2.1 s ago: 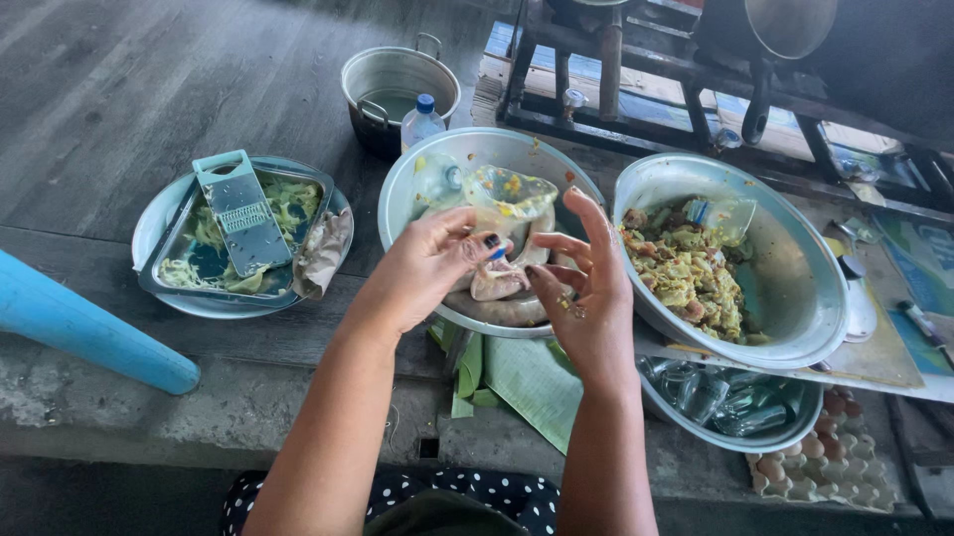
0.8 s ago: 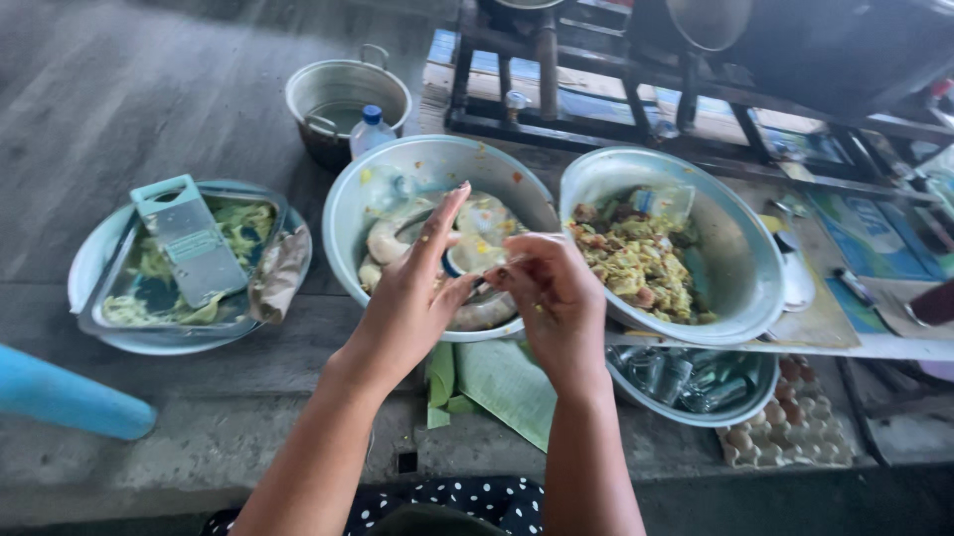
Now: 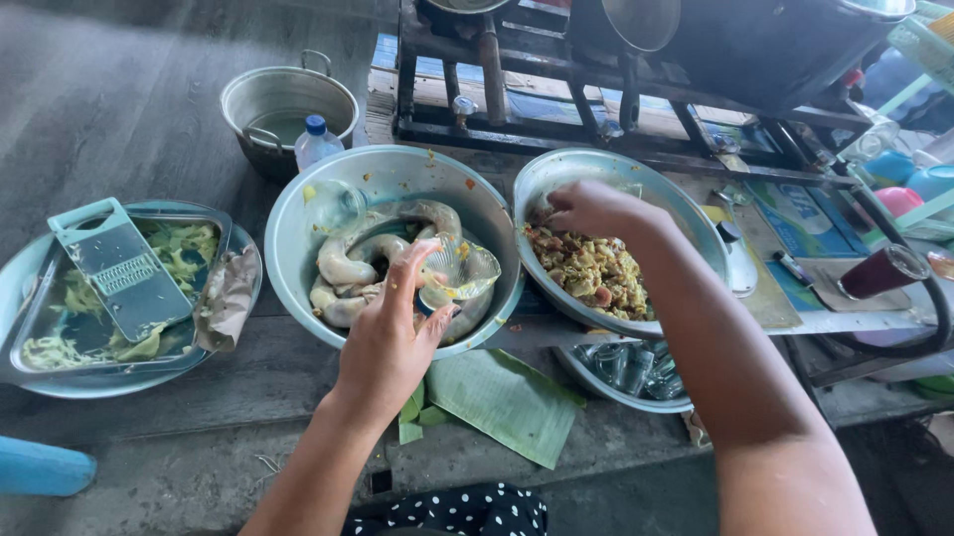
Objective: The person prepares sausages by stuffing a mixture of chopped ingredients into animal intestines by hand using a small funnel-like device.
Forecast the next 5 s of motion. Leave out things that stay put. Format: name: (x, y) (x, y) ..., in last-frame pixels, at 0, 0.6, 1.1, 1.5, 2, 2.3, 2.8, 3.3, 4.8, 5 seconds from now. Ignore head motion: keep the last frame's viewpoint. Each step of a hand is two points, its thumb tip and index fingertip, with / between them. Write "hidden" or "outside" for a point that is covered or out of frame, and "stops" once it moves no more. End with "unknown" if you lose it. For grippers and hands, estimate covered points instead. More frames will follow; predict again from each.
chopped meat and vegetable filling: (593, 265) (597, 273) (591, 273) (587, 274) (599, 264) (589, 272) (598, 271) (608, 265) (593, 268) (564, 273)
right hand: (554, 224)/(553, 208) (586, 263)/(572, 256) (603, 308)/(549, 233) (565, 278)/(547, 240) (638, 270)/(610, 232) (592, 295)/(551, 228) (572, 266)/(552, 226) (644, 245)/(636, 231) (599, 240)/(600, 223) (543, 254)/(526, 229)

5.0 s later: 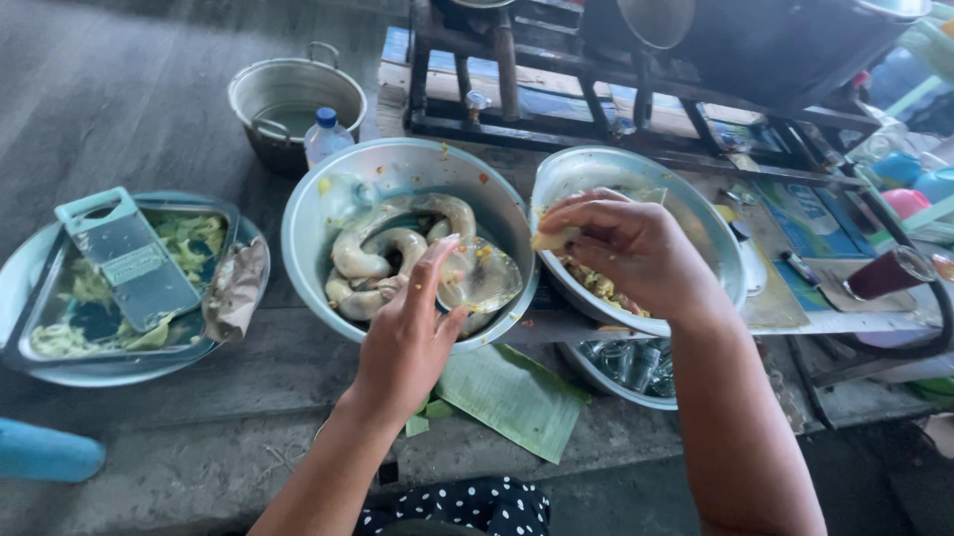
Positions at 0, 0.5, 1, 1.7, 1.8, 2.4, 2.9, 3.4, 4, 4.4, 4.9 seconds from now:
clear plastic bottle-top funnel: (480, 275) (456, 286) (475, 275) (475, 290) (459, 299) (465, 279) (466, 274) (468, 274) (457, 297) (464, 287) (461, 275)
pale stuffed intestine casing: (385, 259) (370, 259) (385, 258) (376, 261) (373, 263) (369, 261) (374, 259) (371, 261) (368, 264) stops
chopped meat and vegetable filling: (599, 281) (599, 281) (599, 281) (599, 281) (599, 281) (604, 272) (606, 267) (607, 265) (540, 272) stops
left hand: (468, 312)/(448, 241) (461, 316)/(436, 241) (465, 317)/(447, 241) (468, 318)/(447, 240) (464, 317)/(441, 238) (457, 314)/(430, 236) (458, 312)/(437, 239) (458, 312)/(437, 238) (459, 316)/(431, 241) (463, 320)/(439, 244) (457, 311)/(420, 235)
right hand: (563, 251)/(548, 225) (479, 293)/(449, 281) (599, 226)/(582, 215) (483, 273)/(472, 261) (456, 293)/(450, 281) (543, 241)/(501, 241) (604, 220)/(591, 210) (620, 209)/(618, 198) (460, 294)/(451, 273) (513, 312)/(449, 313) (581, 201)/(571, 190)

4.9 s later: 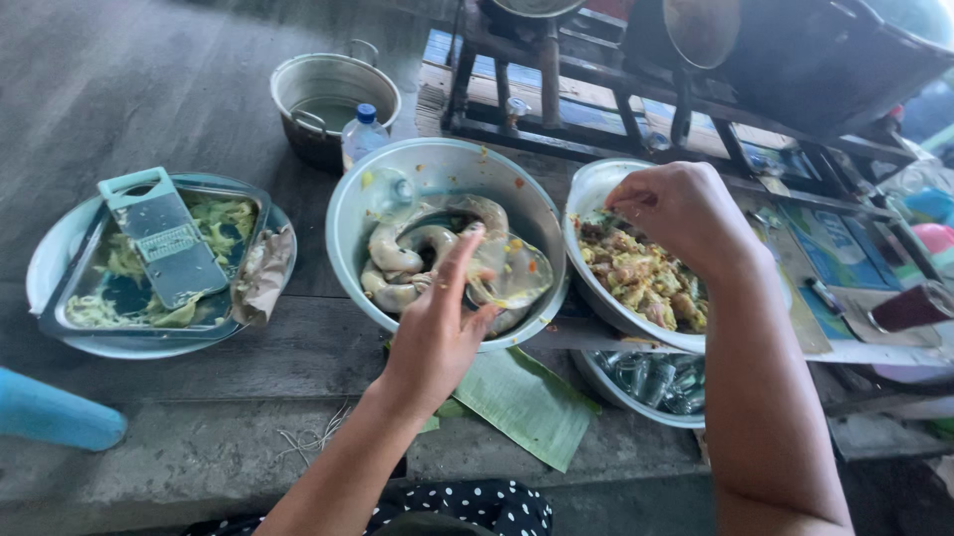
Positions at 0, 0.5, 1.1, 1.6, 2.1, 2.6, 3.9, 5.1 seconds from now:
clear plastic bottle-top funnel: (508, 272) (493, 259) (497, 259) (508, 270) (495, 278) (500, 287) (510, 271) (507, 268)
chopped meat and vegetable filling: (638, 274) (637, 279) (629, 270) (631, 249) (631, 249) (631, 249) (641, 279) (635, 280)
left hand: (500, 307)/(475, 230) (489, 297)/(435, 213) (494, 299)/(441, 213) (498, 307)/(456, 217) (495, 314)/(463, 227) stops
right hand: (626, 210)/(616, 199) (619, 245)/(610, 238) (657, 284)/(637, 260) (611, 219)/(604, 203) (556, 292)/(485, 288) (539, 294)/(490, 293) (644, 246)/(653, 222) (647, 243)/(632, 232)

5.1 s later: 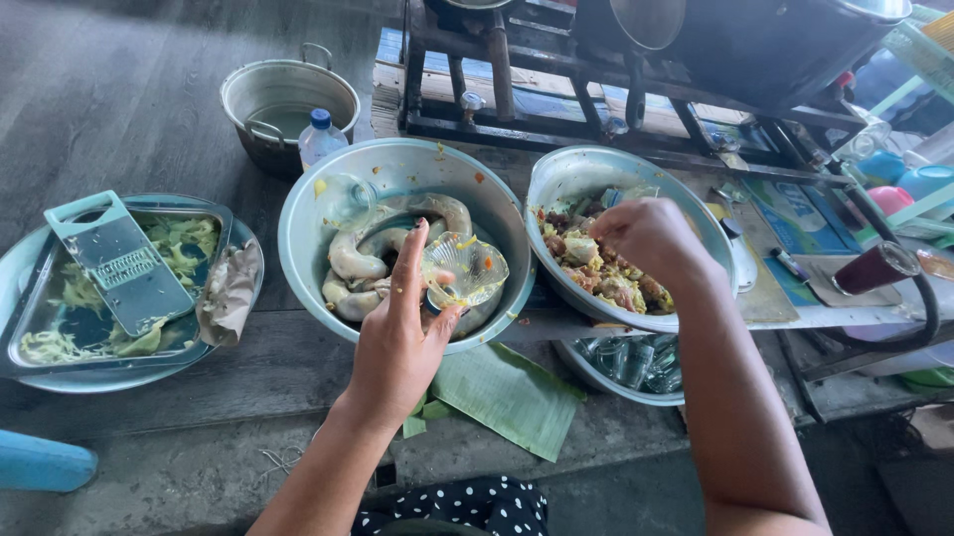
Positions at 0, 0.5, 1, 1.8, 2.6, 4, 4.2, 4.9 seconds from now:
chopped meat and vegetable filling: (601, 268) (608, 267) (610, 271) (584, 268) (625, 250) (597, 264) (604, 264) (582, 244)
right hand: (610, 230)/(594, 220) (613, 233)/(608, 215) (601, 208)/(592, 193) (598, 257)/(572, 229) (486, 263)/(465, 234) (619, 260)/(611, 249) (627, 234)/(623, 217) (505, 289)/(457, 276)

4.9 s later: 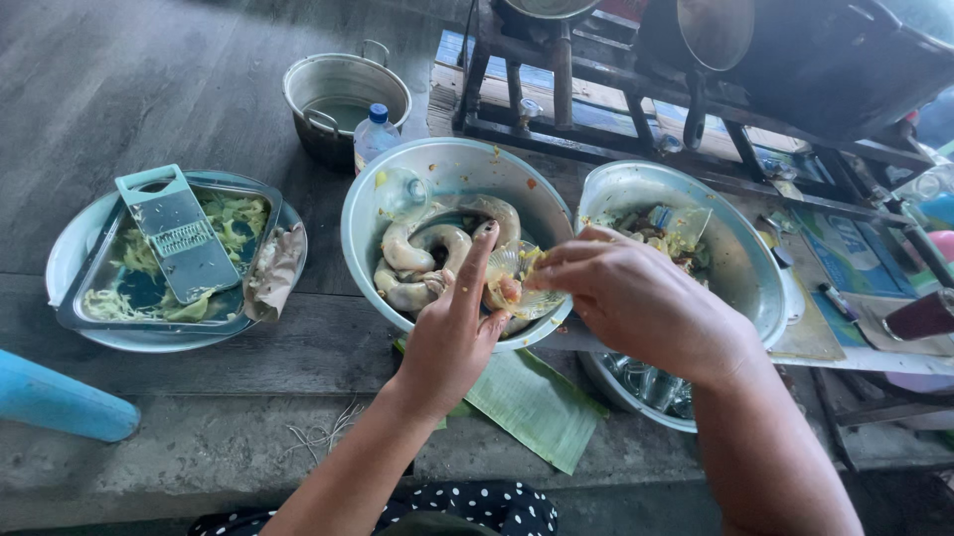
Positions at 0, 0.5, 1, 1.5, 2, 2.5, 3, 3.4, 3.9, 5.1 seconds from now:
clear plastic bottle-top funnel: (522, 281) (520, 284) (525, 277) (525, 277) (524, 286) (516, 303) (529, 278) (526, 279) (519, 290) (512, 294)
chopped meat and vegetable filling: (665, 249) (665, 249) (642, 291) (676, 267) (676, 267) (676, 267) (651, 287) (672, 272) stops
left hand: (508, 317)/(485, 230) (519, 317)/(508, 236) (511, 315)/(494, 227) (512, 315)/(491, 225) (514, 319)/(493, 231) (509, 320)/(501, 235) (514, 320)/(497, 228) (511, 319)/(495, 230) (514, 321)/(494, 235) (510, 319)/(502, 234)
right hand: (573, 293)/(527, 274) (563, 315)/(514, 316) (607, 262)/(591, 250) (640, 211)/(636, 195) (542, 295)/(517, 282) (556, 324)/(522, 325) (636, 279)/(605, 247) (652, 237)/(648, 218) (532, 278)/(522, 258) (549, 312)/(522, 316)

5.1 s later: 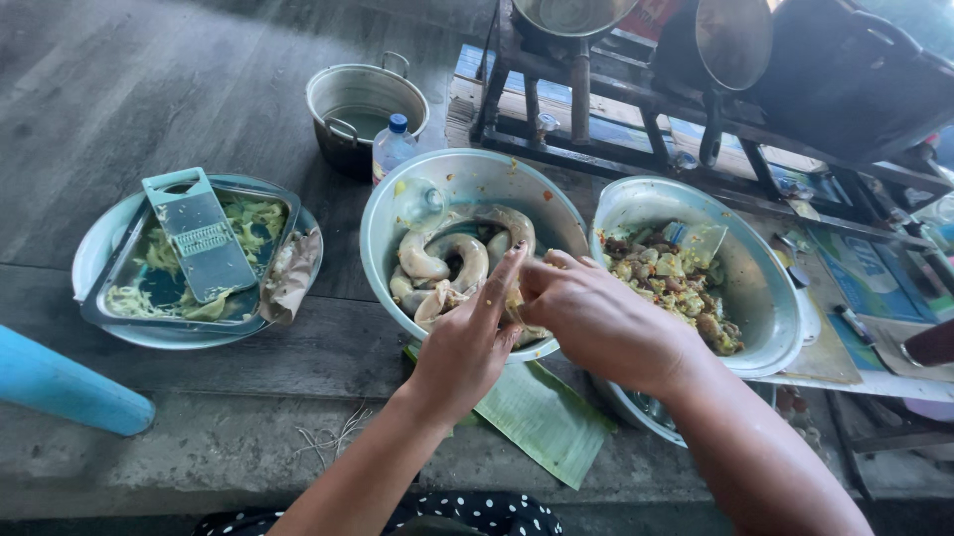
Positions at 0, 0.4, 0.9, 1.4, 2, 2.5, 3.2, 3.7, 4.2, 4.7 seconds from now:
clear plastic bottle-top funnel: (522, 305) (523, 305) (537, 287) (537, 290) (539, 294) (543, 298) (533, 301) (531, 303) (526, 310) (528, 312)
pale stuffed intestine casing: (447, 265) (454, 263) (466, 262) (469, 259) (464, 260) (456, 263) (443, 268) (444, 270) (443, 273) (449, 280)
right hand: (558, 324)/(530, 327) (563, 322)/(518, 310) (744, 320)/(725, 291) (699, 300)/(701, 268) (726, 288)/(723, 268) (733, 269)/(732, 251) (600, 342)/(525, 319) (586, 338)/(521, 317) (570, 331)/(519, 311) (575, 325)/(530, 299)

